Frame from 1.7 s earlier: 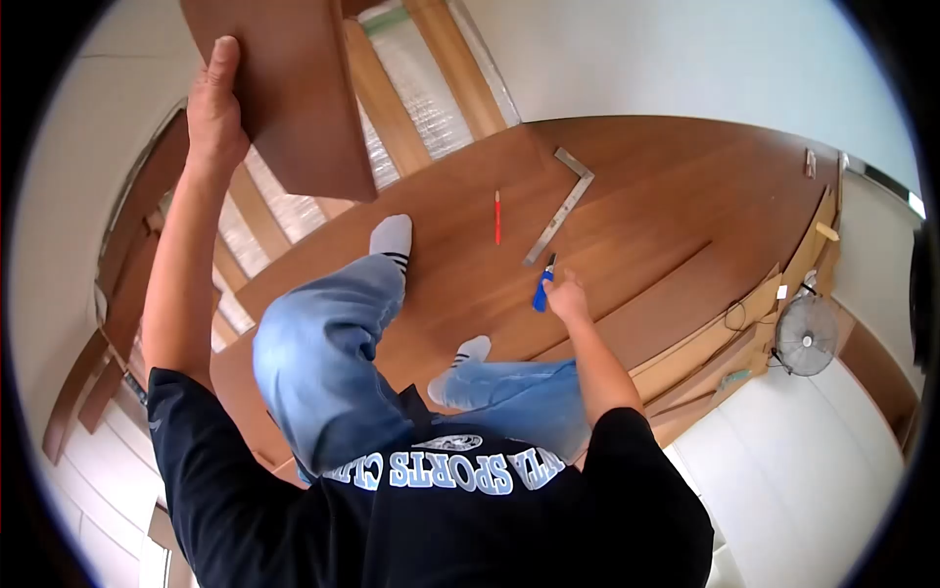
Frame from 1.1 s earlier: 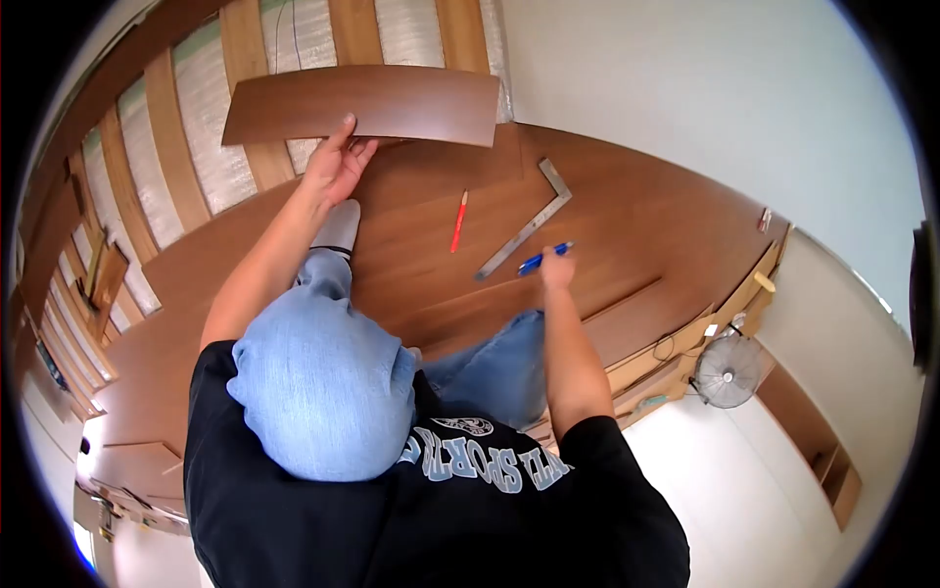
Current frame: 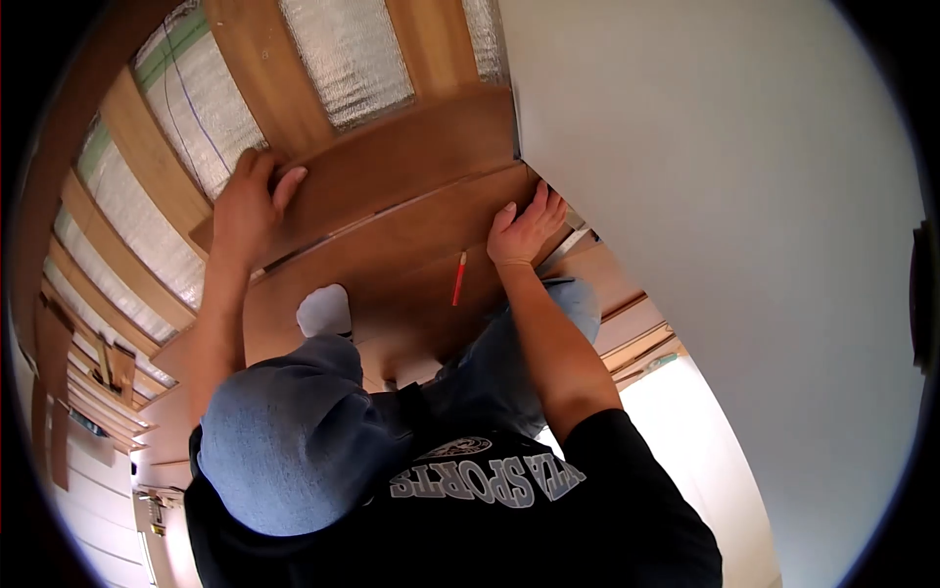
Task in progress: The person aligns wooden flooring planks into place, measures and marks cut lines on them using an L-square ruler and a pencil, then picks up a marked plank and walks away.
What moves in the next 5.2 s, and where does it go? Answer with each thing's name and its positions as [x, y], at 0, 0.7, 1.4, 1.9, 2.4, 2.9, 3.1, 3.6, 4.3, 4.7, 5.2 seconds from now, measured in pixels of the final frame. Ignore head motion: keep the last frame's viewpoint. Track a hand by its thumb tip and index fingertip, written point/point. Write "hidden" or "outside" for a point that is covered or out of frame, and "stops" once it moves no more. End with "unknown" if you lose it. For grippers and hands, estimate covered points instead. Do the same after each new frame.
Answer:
short brown flooring plank: [367, 168] [375, 166] [379, 164] [356, 168] [349, 162] [357, 172] [355, 173] [344, 179] [361, 171] [348, 173] [348, 173]
left hand: [302, 172]/[281, 164] [324, 177]/[308, 150] [330, 176]/[320, 150] [237, 232]/[223, 203] [241, 242]/[226, 211] [239, 243]/[225, 212] [238, 245]/[224, 213] [246, 247]/[229, 212] [274, 289]/[250, 255] [281, 347]/[264, 316] [288, 348]/[270, 322]
right hand: [510, 203]/[545, 180] [508, 204]/[543, 182] [508, 203]/[543, 181] [510, 200]/[543, 180] [456, 182]/[489, 155] [355, 6]/outside [396, 91]/[428, 46] [414, 107]/[423, 104] [406, 143]/[428, 107] [460, 205]/[450, 177] [461, 203]/[449, 179]

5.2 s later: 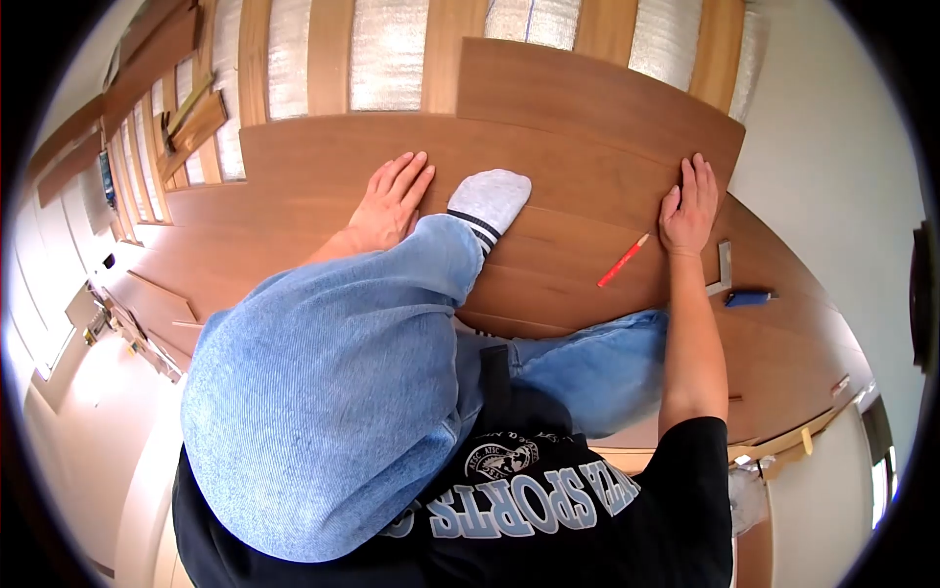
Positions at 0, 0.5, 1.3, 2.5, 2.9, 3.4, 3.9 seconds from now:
short brown flooring plank: [602, 100] [602, 103] [612, 107] [677, 138] stops
red pencil: [623, 260] [623, 260] [623, 260] [646, 246] [683, 233] [657, 247] [662, 253]
left hand: [418, 209]/[429, 167] [508, 62]/[508, 43] [506, 63]/[513, 41] [500, 159]/[506, 90] [547, 183]/[588, 156] [703, 216]/[733, 212] [691, 196]/[717, 193]

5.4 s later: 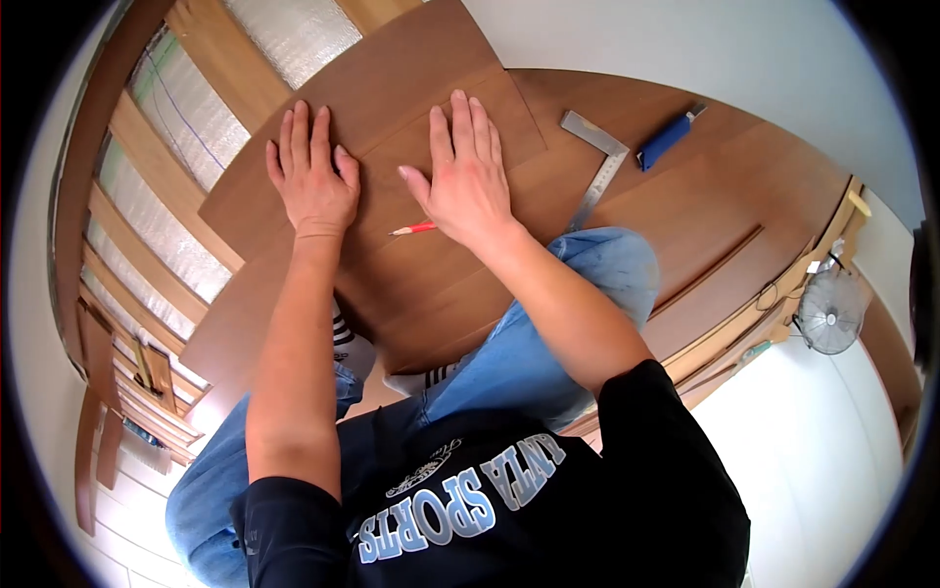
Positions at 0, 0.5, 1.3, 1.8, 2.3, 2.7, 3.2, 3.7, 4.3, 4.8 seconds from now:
red pencil: [421, 228] [421, 228] [421, 228] [403, 228] [416, 227] [414, 223] [407, 202] [368, 199] [362, 190] [359, 136]
right hand: [405, 174]/[441, 110] [429, 145]/[469, 94] [401, 185]/[394, 177] [405, 209]/[412, 203] [432, 222]/[429, 207] [430, 224]/[431, 214] [414, 210]/[424, 198] [402, 188]/[393, 170] [403, 177]/[388, 151] [401, 166]/[387, 136]

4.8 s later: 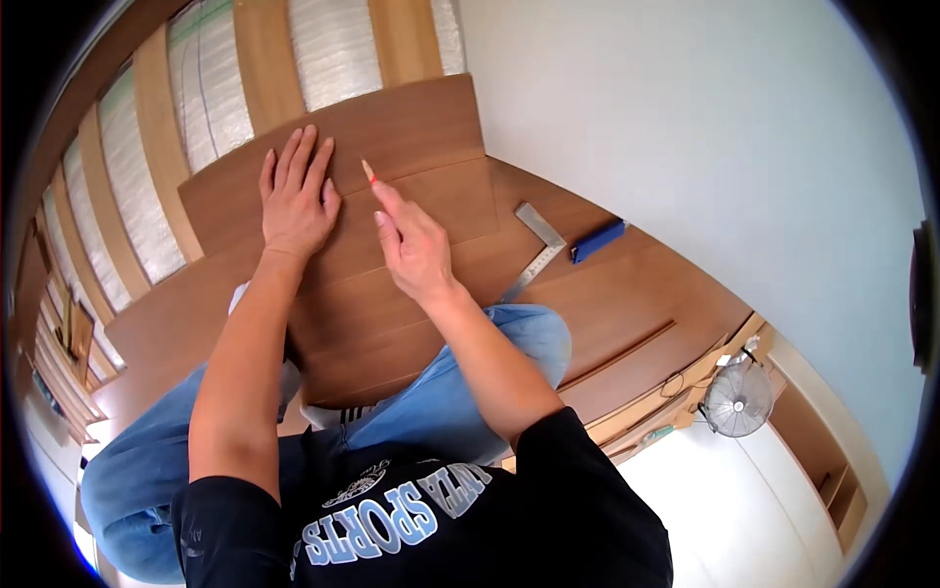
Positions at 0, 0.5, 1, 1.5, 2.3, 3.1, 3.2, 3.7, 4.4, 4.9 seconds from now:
red pencil: [374, 182] [386, 177] [389, 170] [370, 200] [391, 218] [399, 208] [402, 206] [409, 213] [585, 410] [529, 422]
left hand: [324, 181]/[329, 137] [323, 182]/[329, 137] [325, 181]/[331, 136] [324, 181]/[329, 138] [326, 167]/[317, 120] [313, 155]/[293, 117] [318, 170]/[293, 128] [351, 289]/[317, 232] [364, 287]/[341, 239] unknown
right hand: [384, 215]/[381, 186] [378, 225]/[375, 194] [381, 221]/[381, 191] [376, 235]/[381, 227] [403, 237]/[407, 225] [416, 225]/[414, 214] [416, 225]/[414, 215] [416, 223]/[420, 209] [592, 395]/[598, 385] [530, 401]/[529, 407]

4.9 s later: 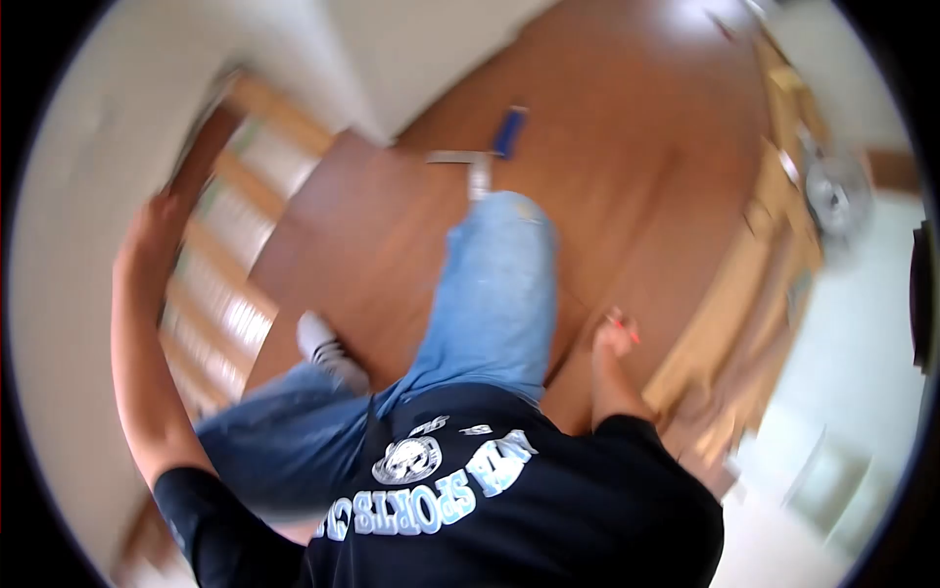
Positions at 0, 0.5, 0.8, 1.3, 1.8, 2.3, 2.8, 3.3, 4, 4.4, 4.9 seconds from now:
long brown flooring plank: [617, 360] [591, 354] [601, 340] [788, 310] hidden [130, 275] [234, 236] [261, 226] [249, 234] [247, 236] [255, 233]
red pencil: [627, 331] [682, 334] [735, 337] [871, 340] [151, 293] [348, 245] [375, 206] [392, 191] stops
left hand: [171, 205]/[167, 190] [197, 357]/[193, 346] [268, 381]/[265, 370] [139, 332]/[134, 303] unknown
right hand: [612, 309]/[622, 319] [622, 302]/[624, 308] [667, 284]/[656, 290] [895, 296]/[883, 257] [93, 259]/[90, 231] [335, 252]/[317, 233] [365, 214]/[360, 199] [390, 195]/[378, 192] stops

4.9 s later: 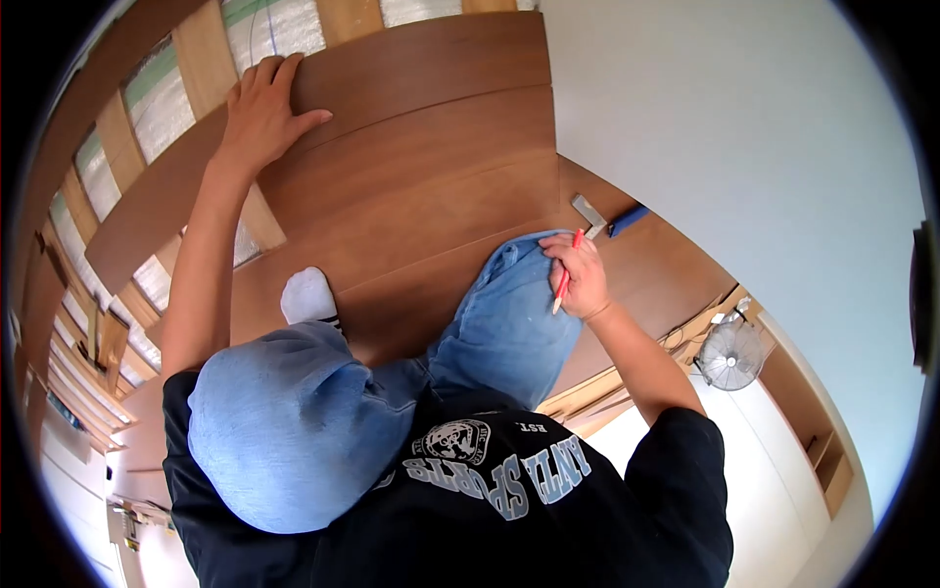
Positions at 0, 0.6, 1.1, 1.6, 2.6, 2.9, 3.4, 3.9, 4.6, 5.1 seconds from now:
long brown flooring plank: [308, 106] [301, 105] [300, 115] [325, 106] [261, 87] stops
red pencil: [567, 270] [504, 27] [493, 29] [481, 64] [464, 129] [466, 130] [590, 268] [487, 299] [225, 374] [155, 354]
metal L-square ruler: [595, 228] [595, 228] [595, 228] [595, 228] [595, 228] [595, 228] [595, 228] [575, 264] [206, 365] [158, 336]
left hand: [319, 109]/[299, 52] [327, 112]/[317, 48] [327, 113]/[308, 57] [332, 116]/[320, 48] [317, 283]/[301, 238] [258, 339]/[232, 318] [244, 355]/[224, 340] [206, 353]/[198, 337] [220, 399]/[218, 372] [157, 336]/[147, 326]
right hand: [557, 261]/[550, 253] [476, 15]/outside [467, 17]/[478, 11] [461, 50]/[473, 37] [443, 115]/[453, 100] [438, 126]/[449, 111] [572, 253]/[591, 254] [562, 277]/[565, 277] [242, 374]/[211, 369] [151, 366]/[158, 341]

